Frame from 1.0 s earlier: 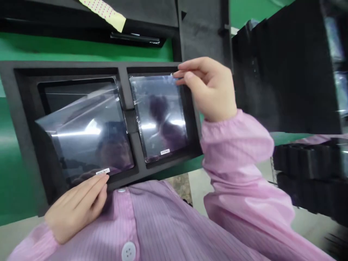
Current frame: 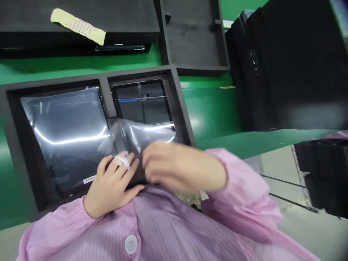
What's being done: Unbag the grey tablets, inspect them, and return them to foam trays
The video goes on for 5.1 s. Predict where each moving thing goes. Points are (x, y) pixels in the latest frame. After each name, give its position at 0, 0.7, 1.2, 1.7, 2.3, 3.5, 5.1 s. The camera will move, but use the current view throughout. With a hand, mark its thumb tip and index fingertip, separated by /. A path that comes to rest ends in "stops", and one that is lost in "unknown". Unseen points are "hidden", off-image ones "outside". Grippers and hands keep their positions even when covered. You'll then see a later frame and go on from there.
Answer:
grey tablet: (70, 144) (70, 144) (72, 138) (73, 151) (51, 157) hidden hidden
grey tablet: (144, 112) (144, 112) (144, 122) (153, 125) (85, 142) (1, 203) hidden
clear plastic film: (70, 144) (70, 144) (72, 137) (73, 151) (52, 156) hidden hidden
clear plastic film: (142, 141) (94, 146) (142, 119) (150, 121) (84, 140) hidden hidden
left hand: (142, 180)/(138, 161) (134, 177)/(132, 167) (85, 172)/(52, 145) (30, 157)/(33, 141) (39, 147)/(63, 147) unknown
right hand: (152, 171)/(152, 184) (173, 132)/(159, 135) (174, 140)/(177, 123) (181, 137)/(181, 114) (107, 160)/(106, 144) unknown

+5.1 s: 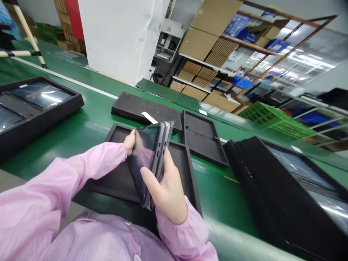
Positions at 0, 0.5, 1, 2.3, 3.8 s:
grey tablet: (147, 161) (140, 162) (147, 164) (137, 142) (140, 142)
grey tablet: (162, 156) (153, 160) (160, 164) (144, 141) (151, 138)
right hand: (143, 168)/(151, 136) (133, 172)/(149, 134) (140, 175)/(147, 145) (146, 167)/(141, 148) (152, 164)/(148, 143)

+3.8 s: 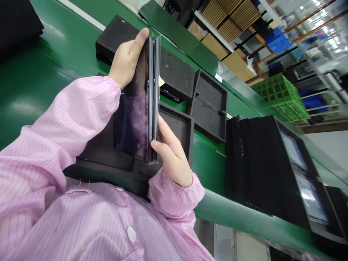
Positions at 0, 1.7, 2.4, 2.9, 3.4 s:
grey tablet: (156, 100) (159, 89) stops
left hand: (150, 24)/(132, 56) (153, 39)/(133, 57) (150, 23)/(131, 56) (149, 22)/(128, 54) (153, 33)/(129, 53)
right hand: (152, 142)/(150, 108) (152, 149)/(152, 112) stops

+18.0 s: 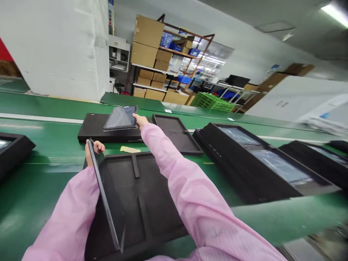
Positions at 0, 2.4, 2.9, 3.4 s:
grey tablet: (121, 119) hidden (114, 130) (114, 130)
grey tablet: (105, 196) hidden hidden (133, 180)
clear plastic film: (121, 117) hidden (118, 128) (118, 128)
clear plastic film: (117, 214) hidden hidden (138, 177)
right hand: (132, 113)/(132, 116) (147, 141)/(149, 136) (148, 140)/(147, 134) (148, 161)/(145, 157)

